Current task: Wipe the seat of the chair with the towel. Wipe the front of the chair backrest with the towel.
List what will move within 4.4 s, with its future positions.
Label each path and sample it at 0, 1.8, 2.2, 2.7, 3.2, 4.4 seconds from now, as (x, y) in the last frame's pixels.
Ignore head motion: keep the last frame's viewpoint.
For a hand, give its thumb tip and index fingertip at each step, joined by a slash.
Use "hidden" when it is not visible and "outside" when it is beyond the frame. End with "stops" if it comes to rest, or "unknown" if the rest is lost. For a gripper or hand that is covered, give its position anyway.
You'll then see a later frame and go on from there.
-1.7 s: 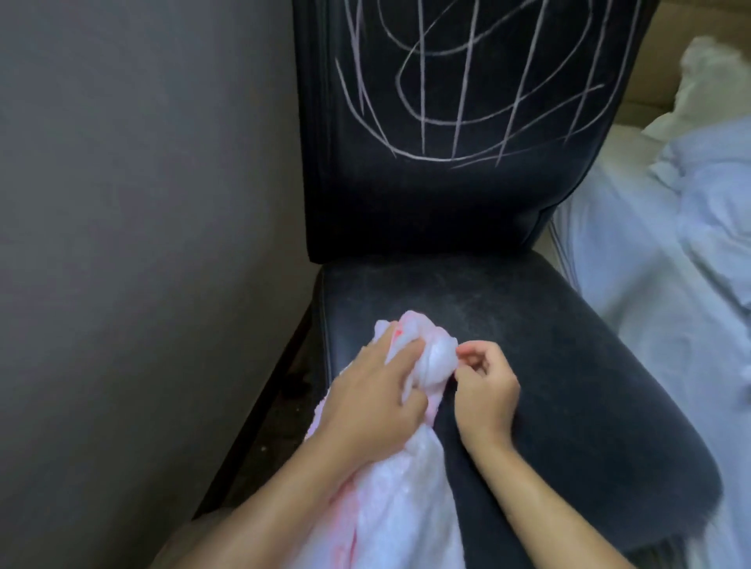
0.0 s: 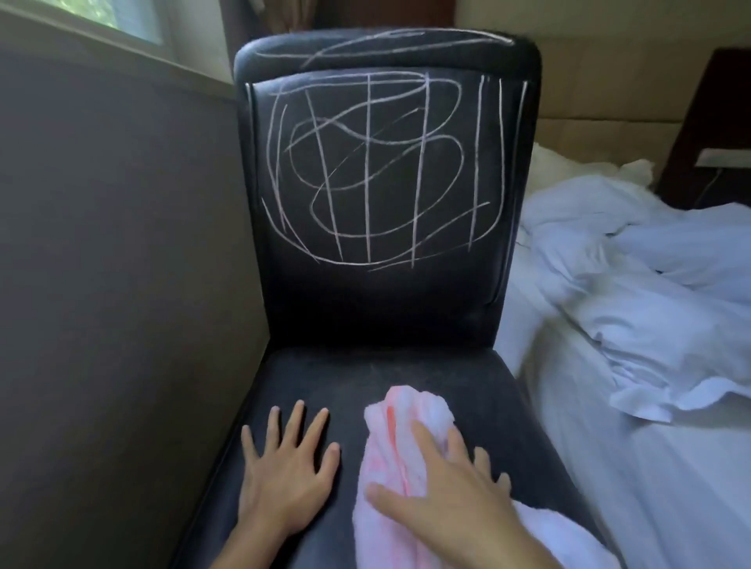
white towel with pink stains: (405, 475) hidden (480, 487) (424, 201) (383, 151) (340, 245)
left hand: (336, 442)/(325, 402) (394, 441)/(374, 397) (390, 443)/(369, 399) (398, 473)/(379, 439) (388, 443)/(370, 422) (349, 439)/(344, 407)

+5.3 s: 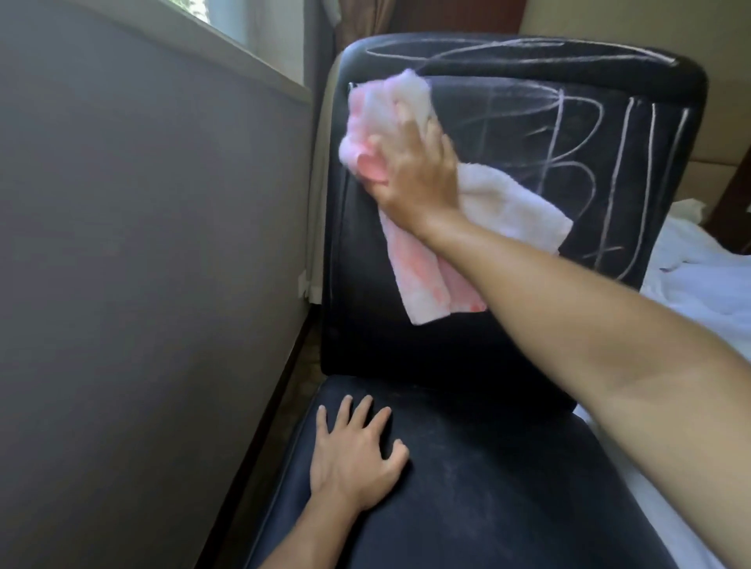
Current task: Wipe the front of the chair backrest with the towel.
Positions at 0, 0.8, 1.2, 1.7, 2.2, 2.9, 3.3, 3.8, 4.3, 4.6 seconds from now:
white towel with pink stains: (428, 199) (504, 173) (431, 293) (555, 207) (421, 269) (497, 177) (421, 291) (565, 288) (487, 300) (561, 306)
right hand: (373, 174)/(379, 137) (465, 116)/(474, 71) (384, 264)/(361, 252) (524, 149)/(532, 110) (373, 239)/(350, 223) (458, 132)/(461, 90) (378, 262)/(356, 245) (551, 247)/(561, 216) (458, 264)/(437, 247) (553, 270)/(532, 246)

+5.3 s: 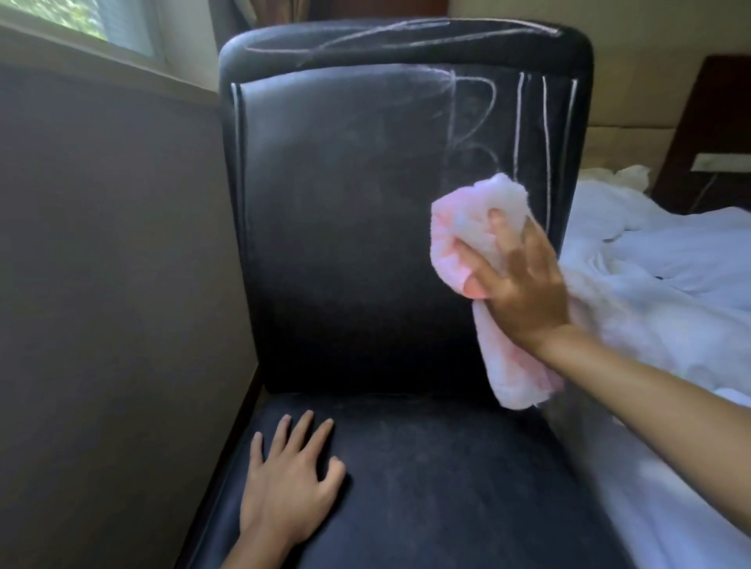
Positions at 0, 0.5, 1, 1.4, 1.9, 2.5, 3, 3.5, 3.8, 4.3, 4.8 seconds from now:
white towel with pink stains: (505, 287) (525, 201) (506, 270) (502, 262) (501, 216) (516, 186) (527, 249) (523, 185) (514, 284) (492, 174) (492, 223)
left hand: (334, 453)/(331, 408) (334, 473)/(329, 445) (422, 235)/(411, 180) (418, 232)/(405, 179) stops
right hand: (493, 249)/(470, 232) (513, 149)/(509, 123) (491, 249)/(491, 204) (483, 238)/(480, 199) (482, 173)/(490, 131) (502, 123)/(493, 83) (508, 195)/(481, 160) (514, 131)/(500, 98) (497, 249)/(485, 210) (477, 111)/(475, 71) (480, 170)/(477, 127)

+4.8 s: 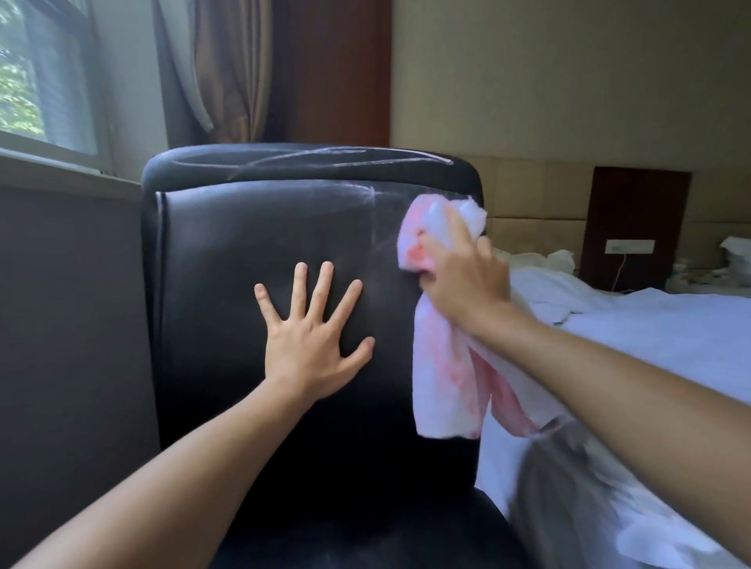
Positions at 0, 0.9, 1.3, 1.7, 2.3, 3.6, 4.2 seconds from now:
white towel with pink stains: (452, 323) (440, 277) (348, 295) (468, 287) (377, 342) (435, 181) (304, 157)
left hand: (373, 335)/(354, 279) (378, 335)/(361, 278) (363, 340)/(348, 273) (377, 335)/(361, 280) (350, 377)/(341, 313) (264, 140)/(254, 120) (192, 114)/(193, 113)
right hand: (434, 270)/(428, 230) (425, 198)/(439, 165) (303, 247)/(279, 231) (447, 222)/(456, 193) (344, 296)/(322, 279) (411, 169)/(387, 104) (301, 150)/(290, 111)

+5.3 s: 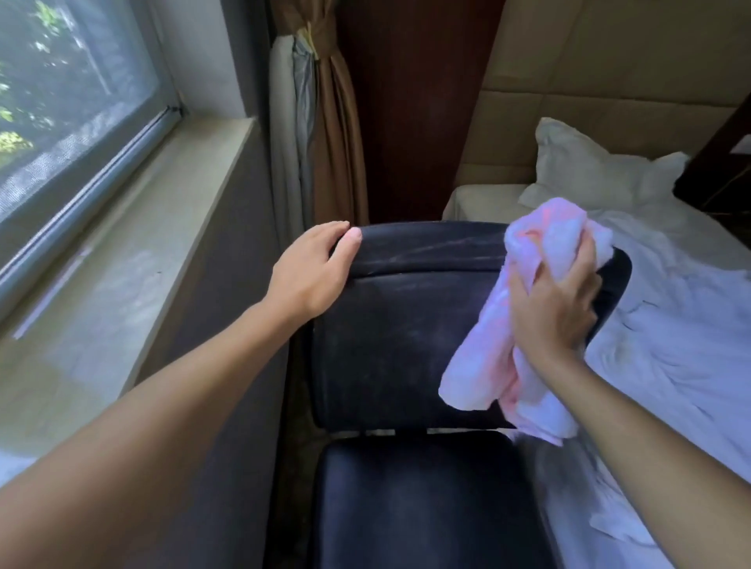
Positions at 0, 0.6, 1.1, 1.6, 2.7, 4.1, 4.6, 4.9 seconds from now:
white towel with pink stains: (528, 323) (358, 336) (580, 313) (504, 295) (354, 348) (525, 308) (320, 373) (343, 425)
left hand: (356, 230)/(355, 229) (372, 227)/(351, 252) (438, 239)/(417, 222) (419, 265)/(417, 222) (394, 213)/(398, 214) (363, 250)/(354, 222) (338, 235)/(338, 229) (329, 239)/(327, 228)
right hand: (521, 254)/(565, 226) (335, 297)/(343, 252) (571, 254)/(583, 234) (492, 243)/(494, 215) (324, 326)/(318, 291) (515, 277)/(503, 261) (317, 359)/(301, 350) (336, 432)/(329, 437)

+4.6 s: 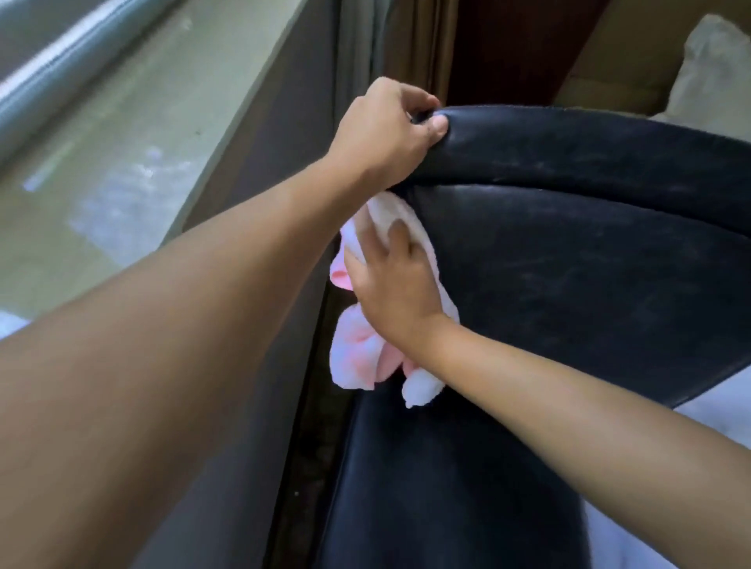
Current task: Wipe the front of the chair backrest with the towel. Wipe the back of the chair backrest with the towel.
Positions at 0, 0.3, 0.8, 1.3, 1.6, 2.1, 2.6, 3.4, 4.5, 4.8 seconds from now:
white towel with pink stains: (378, 299) (391, 360) (671, 238) (562, 367) (429, 334) outside (420, 394) (462, 504) outside outside
left hand: (441, 113)/(439, 108) (427, 119)/(422, 105) (428, 120)/(426, 113) (449, 142)/(411, 112) (477, 189)/(401, 112) (461, 193)/(404, 118) (423, 226)/(384, 152) (421, 543)/(392, 476) (665, 132)/(597, 93) (664, 141)/(595, 131)
right hand: (377, 283)/(359, 269) (383, 366)/(374, 370) (697, 176)/(719, 136) (600, 333)/(672, 319) (412, 326)/(405, 302) outside (425, 393)/(415, 355) (438, 456)/(437, 420) outside outside

